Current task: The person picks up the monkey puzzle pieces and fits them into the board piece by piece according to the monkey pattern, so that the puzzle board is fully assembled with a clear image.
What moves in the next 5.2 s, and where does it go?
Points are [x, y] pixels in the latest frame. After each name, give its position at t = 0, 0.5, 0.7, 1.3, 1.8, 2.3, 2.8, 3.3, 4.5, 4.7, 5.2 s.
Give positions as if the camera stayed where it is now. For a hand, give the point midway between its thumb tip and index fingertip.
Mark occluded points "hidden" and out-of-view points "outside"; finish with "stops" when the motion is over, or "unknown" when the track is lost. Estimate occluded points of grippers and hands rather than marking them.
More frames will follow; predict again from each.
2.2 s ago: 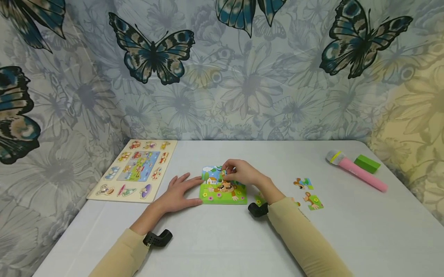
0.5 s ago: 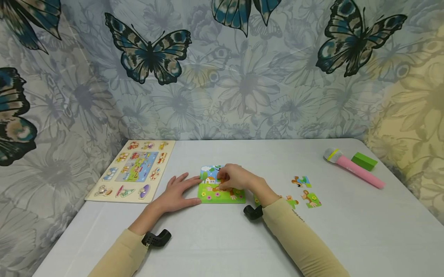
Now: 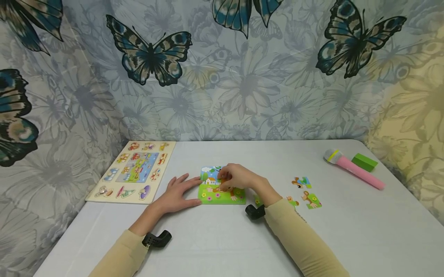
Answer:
blue jigsaw piece with monkey eye: [302, 182] [302, 182] [302, 182] [302, 182] [302, 182] [302, 182] [302, 182] [302, 182] [303, 184] [300, 184] [288, 185]
right hand: [225, 184] [231, 178] [238, 177] [270, 174] [289, 176] [304, 181] [305, 184] [306, 183] [309, 179] [308, 179] [295, 180]

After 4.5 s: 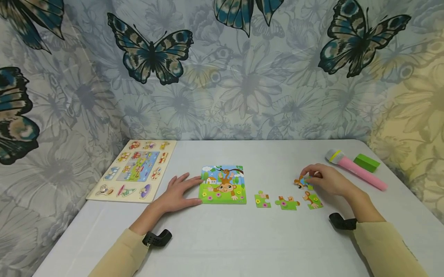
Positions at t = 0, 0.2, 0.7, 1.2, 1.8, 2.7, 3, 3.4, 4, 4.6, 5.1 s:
blue jigsaw piece with monkey eye: [304, 184] [302, 184] [289, 185] [263, 184] [243, 183] [235, 182] stops
right hand: [310, 179] [309, 179] [296, 180] [271, 179] [250, 176] [240, 178] [239, 178] [235, 183] stops

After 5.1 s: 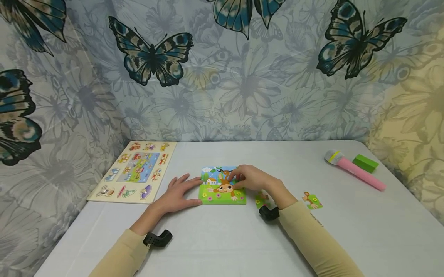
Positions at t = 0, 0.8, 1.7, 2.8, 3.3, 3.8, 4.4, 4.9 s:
green corner jigsaw piece with flowers: [262, 201] [262, 201] [262, 201] [262, 200] [262, 198] [245, 195] [218, 192] [209, 191]
right hand: [237, 185] [257, 177] [266, 195] [267, 198] [268, 192] [253, 188] [225, 185] [216, 185]

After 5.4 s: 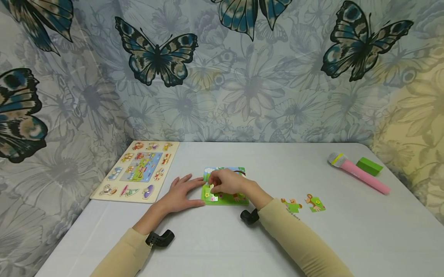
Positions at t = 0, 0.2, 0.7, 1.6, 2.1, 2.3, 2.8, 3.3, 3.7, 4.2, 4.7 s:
right hand: [216, 190] [215, 191] [215, 195] [224, 190] [253, 189] [262, 190] [285, 196] [290, 204] stops

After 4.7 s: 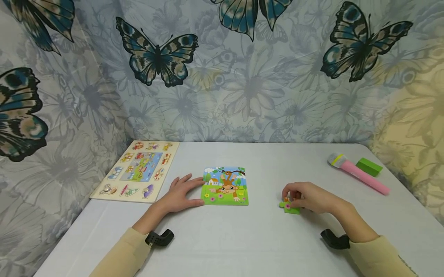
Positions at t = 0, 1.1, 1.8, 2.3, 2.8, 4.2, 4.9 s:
green edge jigsaw piece with pink flower: [291, 206] [277, 201] [245, 190] [232, 191] [226, 192] [225, 197] [225, 197]
right hand: [293, 205] [279, 196] [249, 186] [234, 186] [229, 188] [226, 197] [228, 196]

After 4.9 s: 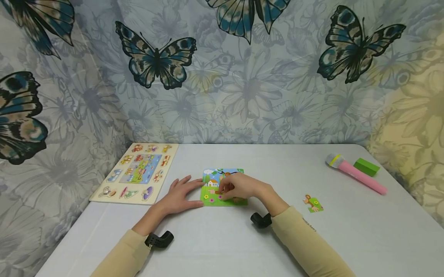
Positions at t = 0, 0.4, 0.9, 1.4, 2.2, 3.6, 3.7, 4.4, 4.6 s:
right hand: [227, 197] [236, 188] [265, 184] [292, 185] [310, 197] [313, 202] [314, 203] [317, 203] [317, 201]

